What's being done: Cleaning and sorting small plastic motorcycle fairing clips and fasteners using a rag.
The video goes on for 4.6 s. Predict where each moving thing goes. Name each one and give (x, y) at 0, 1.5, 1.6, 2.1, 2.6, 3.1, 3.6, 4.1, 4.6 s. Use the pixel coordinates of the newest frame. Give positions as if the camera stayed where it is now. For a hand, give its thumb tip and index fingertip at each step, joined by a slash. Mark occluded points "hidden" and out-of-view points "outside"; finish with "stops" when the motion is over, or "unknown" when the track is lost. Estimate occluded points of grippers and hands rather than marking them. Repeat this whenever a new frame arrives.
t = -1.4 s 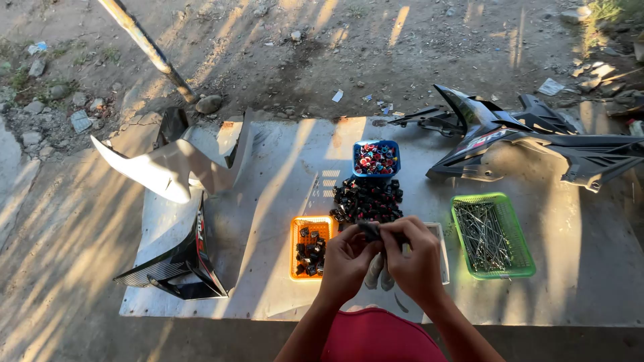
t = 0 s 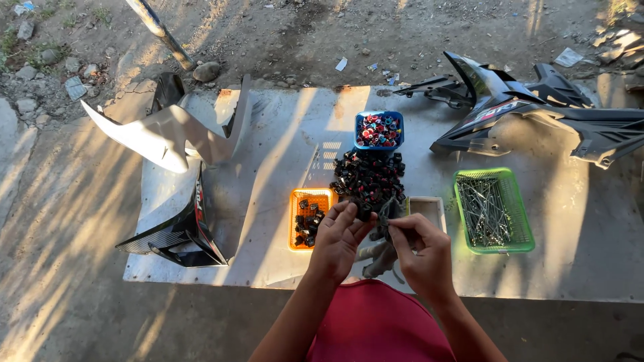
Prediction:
grey-blue rag: (383, 246) (385, 230) (394, 229) (383, 212) (383, 217) (389, 210) (372, 214) (358, 228) (339, 210)
black plastic switch: (363, 212) (373, 218) (375, 220) (373, 219) (371, 223) (376, 217) (368, 224) (331, 220) (297, 229)
left hand: (349, 207)/(352, 206) (382, 228)/(371, 210) (379, 233)/(372, 211) (367, 225)/(373, 206) (364, 227)/(370, 211) (369, 215)/(377, 203) (359, 215)/(369, 213) (325, 214)/(330, 212) (297, 227)/(297, 227)
right hand: (392, 228)/(387, 225) (387, 214)/(383, 213) (407, 206)/(402, 202) (385, 221)/(379, 218) (382, 233)/(380, 226) (389, 223)/(389, 217) (378, 214)/(374, 221) (378, 211)/(374, 211) (362, 213)/(361, 213)

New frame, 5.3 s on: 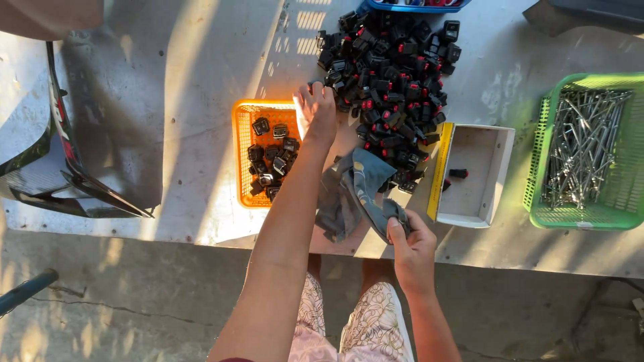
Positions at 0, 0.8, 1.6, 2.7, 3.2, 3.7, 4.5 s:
grey-blue rag: (354, 191) (377, 326) outside outside outside outside outside
black plastic switch: (324, 93) outside outside outside outside outside outside
left hand: (328, 103)/(325, 97) outside/(403, 353) outside outside outside outside outside
right hand: (395, 220)/(385, 215) outside/(435, 353) outside outside outside unknown

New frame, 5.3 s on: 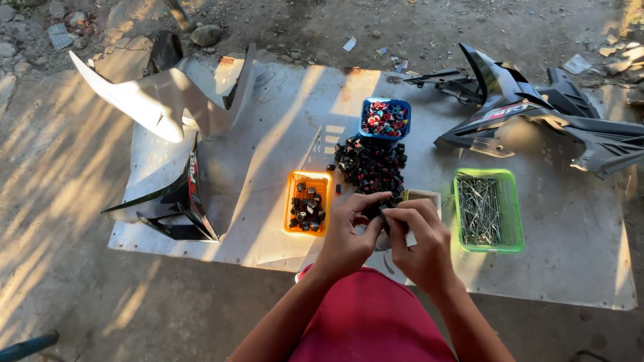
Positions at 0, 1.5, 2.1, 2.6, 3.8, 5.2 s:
grey-blue rag: (385, 229) (388, 214) (391, 230) (392, 228) (381, 237) (393, 231)
black plastic switch: (372, 210) (384, 202) (393, 214) (390, 207) (380, 206) (395, 211)
left hand: (382, 216)/(390, 191) (376, 198)/(374, 197) (385, 209)/(390, 201) (394, 211)/(390, 181) (379, 206)/(384, 191) (382, 210)/(385, 187)
right hand: (390, 212)/(385, 212) (402, 207)/(399, 206) (405, 204)/(402, 204) (416, 204)/(412, 202) (394, 208)/(394, 208) (414, 201)/(408, 199)

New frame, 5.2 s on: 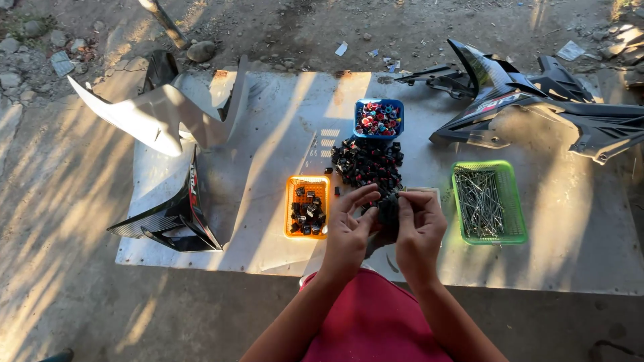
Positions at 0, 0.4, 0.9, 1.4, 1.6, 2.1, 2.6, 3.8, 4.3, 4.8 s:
grey-blue rag: (384, 229) (378, 221) (385, 226) (387, 221) (379, 238) (369, 222) (370, 230) (369, 229) (391, 211) (389, 198)
black plastic switch: (386, 209) (376, 202) (386, 207) (385, 210) (380, 208) (368, 203) (371, 205) (369, 212) (374, 208) (384, 209)
left hand: (373, 209)/(375, 186) (376, 206)/(375, 188) (385, 216)/(385, 195) (386, 222)/(385, 196) (380, 221)/(380, 196) (365, 210)/(368, 192) (369, 210)/(372, 195) (371, 212)/(375, 196) stops
right hand: (403, 198)/(398, 196) (388, 203)/(385, 207) (400, 191)/(396, 193) (400, 194)/(395, 195) (395, 200)/(390, 204) (374, 211)/(370, 214) (380, 206)/(376, 209) (376, 213)/(373, 215) (403, 191)/(400, 189) (397, 189)/(393, 187)

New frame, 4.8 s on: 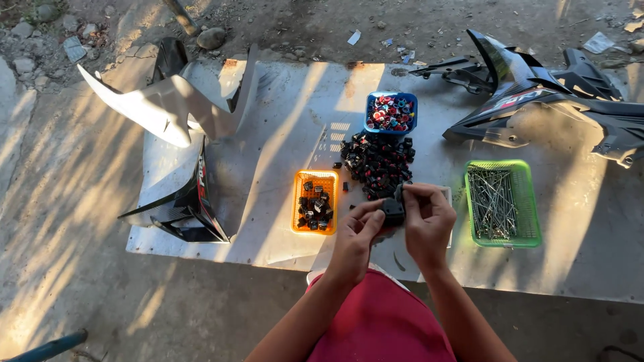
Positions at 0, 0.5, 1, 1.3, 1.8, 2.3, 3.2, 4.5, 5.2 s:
grey-blue rag: (399, 201) (358, 221) (348, 206) (350, 206) (350, 204) (361, 186) (373, 218) (373, 226) (379, 218)
black plastic switch: (392, 211) (327, 203) (304, 189) hidden hidden hidden hidden hidden hidden
small black switch with red button: (345, 186) (345, 186) (345, 186) (345, 186) (356, 195) (375, 210) (373, 206) (368, 210) (379, 205)
left hand: (377, 214)/(384, 202) (328, 205)/(324, 197) (309, 189)/(302, 187) (337, 187)/(337, 177) (335, 183)/(332, 175) (369, 200)/(366, 198) (368, 209)/(364, 207) (365, 213)/(366, 191) (372, 211)/(380, 201)
right hand: (408, 192)/(403, 190) (372, 226)/(369, 220) (368, 221)/(362, 220) (368, 217)/(361, 218) (374, 212)/(369, 210) (380, 200)/(381, 195) (378, 199)/(375, 200) (377, 218)/(377, 214) (384, 209)/(383, 210)

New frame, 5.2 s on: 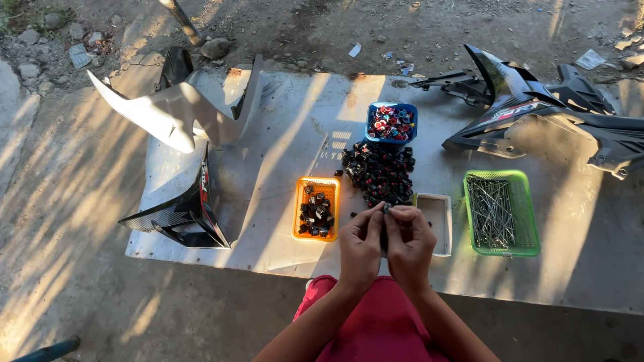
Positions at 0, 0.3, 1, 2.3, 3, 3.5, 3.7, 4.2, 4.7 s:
grey-blue rag: (384, 223) (393, 209) (394, 204) (378, 214) (381, 223) (398, 204) (402, 189) (406, 234) (407, 229)
small black switch with red button: (383, 211) (396, 220) (391, 217) hidden (418, 212) (418, 212) (418, 212) hidden hidden
small black switch with red button: (353, 214) (353, 214) (353, 214) (353, 214) (353, 214) (388, 208) (402, 208) (400, 199) (413, 200)
left hand: (378, 216)/(385, 206) (394, 225)/(397, 215) (391, 223)/(392, 217) (413, 200)/(409, 197) (346, 203)/(346, 196) (394, 202)/(396, 189) (409, 209)/(414, 195) (401, 207)/(407, 196) (411, 205)/(417, 201)
right hand: (389, 215)/(388, 215) (402, 205)/(398, 203) (404, 199)/(402, 194) (388, 241)/(386, 239) (384, 234)/(383, 230) (405, 215)/(406, 207) (413, 207)/(416, 201) (413, 200)/(412, 193) (430, 181)/(429, 181)

